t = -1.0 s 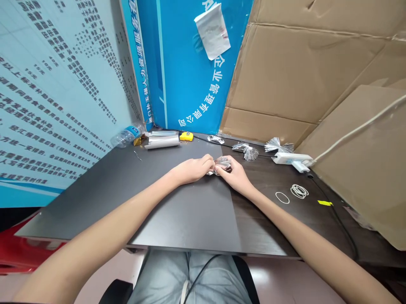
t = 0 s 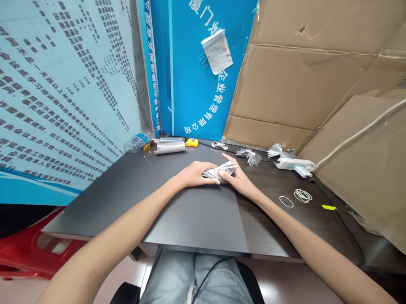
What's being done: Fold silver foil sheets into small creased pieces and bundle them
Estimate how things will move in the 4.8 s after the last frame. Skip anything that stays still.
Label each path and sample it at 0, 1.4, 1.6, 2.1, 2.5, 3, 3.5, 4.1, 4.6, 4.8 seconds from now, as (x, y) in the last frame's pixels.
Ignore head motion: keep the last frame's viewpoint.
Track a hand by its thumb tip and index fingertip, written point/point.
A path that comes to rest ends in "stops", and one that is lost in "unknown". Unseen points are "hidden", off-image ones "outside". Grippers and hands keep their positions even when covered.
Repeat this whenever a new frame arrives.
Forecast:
left hand: (220, 184)/(220, 172) (194, 145)/(197, 143) (197, 145)/(200, 145) (202, 146)/(206, 148) (199, 147)/(200, 148) (218, 169)/(209, 146) (215, 181)/(213, 160) (215, 180)/(214, 156) (212, 161)/(208, 167) (209, 164)/(213, 162)
right hand: (221, 171)/(223, 154) (234, 155)/(235, 149) (230, 154)/(232, 149) (230, 152)/(225, 148) (237, 152)/(229, 147) (225, 158)/(228, 145) (211, 180)/(221, 159) (214, 178)/(219, 158) (220, 177)/(222, 158) (222, 176)/(226, 154)

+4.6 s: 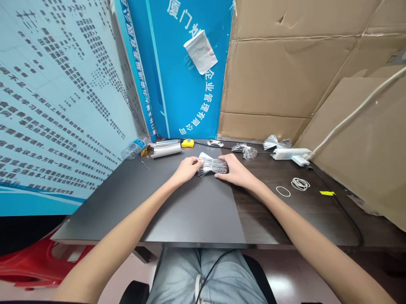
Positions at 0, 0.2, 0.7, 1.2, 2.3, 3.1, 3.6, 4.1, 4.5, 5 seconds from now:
large tied bundle of pleated silver foil: (212, 165) (214, 163) (217, 167) (216, 168) (214, 169) (215, 173) (212, 183) (215, 186) stops
left hand: (205, 160)/(204, 166) (203, 163)/(207, 161) (219, 178)/(211, 158) (219, 180)/(208, 157) (214, 178)/(205, 161) (212, 176)/(209, 165) (212, 177)/(211, 164) (222, 186)/(220, 171) (218, 186)/(220, 170) (220, 180)/(220, 173)
right hand: (216, 175)/(217, 156) (216, 173)/(219, 151) (216, 174)/(223, 155) (216, 174)/(224, 153) (210, 175)/(216, 157) (223, 163)/(219, 163) (221, 169)/(216, 170) (222, 173)/(221, 172) stops

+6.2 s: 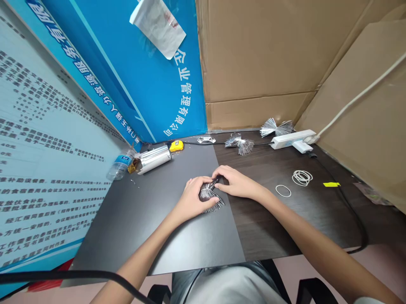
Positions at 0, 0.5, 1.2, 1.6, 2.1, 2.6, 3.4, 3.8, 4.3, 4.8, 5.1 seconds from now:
large tied bundle of pleated silver foil: (210, 194) (213, 195) (208, 192) (206, 188) (204, 189) stops
left hand: (217, 199)/(212, 183) (218, 197)/(215, 185) (218, 206)/(195, 176) (207, 201)/(195, 176) (206, 198)/(197, 175) (199, 196)/(199, 182) (198, 197)/(200, 184) (198, 197)/(200, 187) (204, 193)/(202, 186) (202, 193)/(203, 181) (202, 193)/(204, 189)
right hand: (217, 185)/(213, 181) (215, 190)/(209, 181) (209, 186)/(207, 162) (203, 206)/(203, 170) (202, 206)/(202, 170) (209, 191)/(202, 177) (208, 190)/(201, 178) (205, 194)/(204, 183) (205, 193)/(207, 190) stops

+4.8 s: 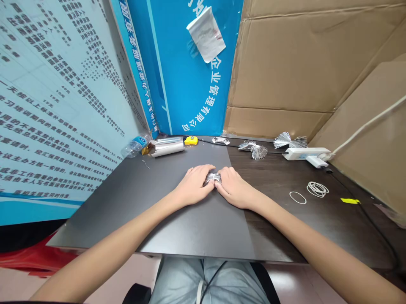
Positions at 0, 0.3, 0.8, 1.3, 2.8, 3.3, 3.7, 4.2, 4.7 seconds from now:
smaller tied bundle of pleated silver foil: (253, 149) (253, 149) (253, 149) (253, 149) (253, 149) (253, 149) (250, 147) (241, 144) (215, 179)
left hand: (213, 182)/(216, 172) (215, 180)/(216, 179) (214, 195)/(212, 166) (216, 203)/(209, 166) (210, 184)/(210, 164) (206, 190)/(202, 160) (203, 191)/(201, 160) (204, 185)/(197, 156) (210, 196)/(205, 158)
right hand: (216, 183)/(218, 183) (216, 183)/(218, 183) (213, 186)/(215, 174) (210, 194)/(216, 163) (208, 194)/(208, 166) (213, 193)/(213, 161) (245, 150)/(253, 138) (241, 148)/(244, 132) (223, 185)/(216, 160)

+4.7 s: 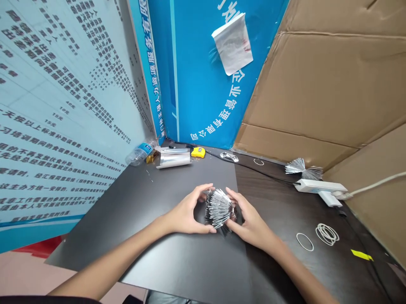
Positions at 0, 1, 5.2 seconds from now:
large tied bundle of pleated silver foil: (213, 211) (207, 214) (215, 183)
smaller tied bundle of pleated silver foil: (220, 208) (218, 214) (262, 172)
left hand: (215, 233)/(213, 186) (218, 245)/(214, 193) (178, 163)/(180, 164)
right hand: (229, 218)/(225, 189) (220, 226)/(223, 198) unknown

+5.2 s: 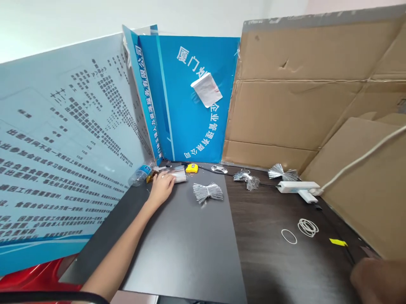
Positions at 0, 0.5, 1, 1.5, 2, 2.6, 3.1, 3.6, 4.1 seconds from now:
large tied bundle of pleated silver foil: (208, 193) (208, 193) (208, 193) (210, 186) (231, 180) stops
silver foil sheet: (176, 176) (177, 175) (177, 172) (189, 178) (206, 192) (203, 194) (202, 192) (204, 186) (205, 191)
left hand: (175, 179)/(177, 180) (176, 180)/(178, 182) (180, 181)/(183, 181) (190, 186)/(190, 184) (195, 188)/(194, 186) (200, 190)/(197, 190) (205, 192)/(205, 193) (199, 182)/(198, 185) (200, 185)/(197, 185)

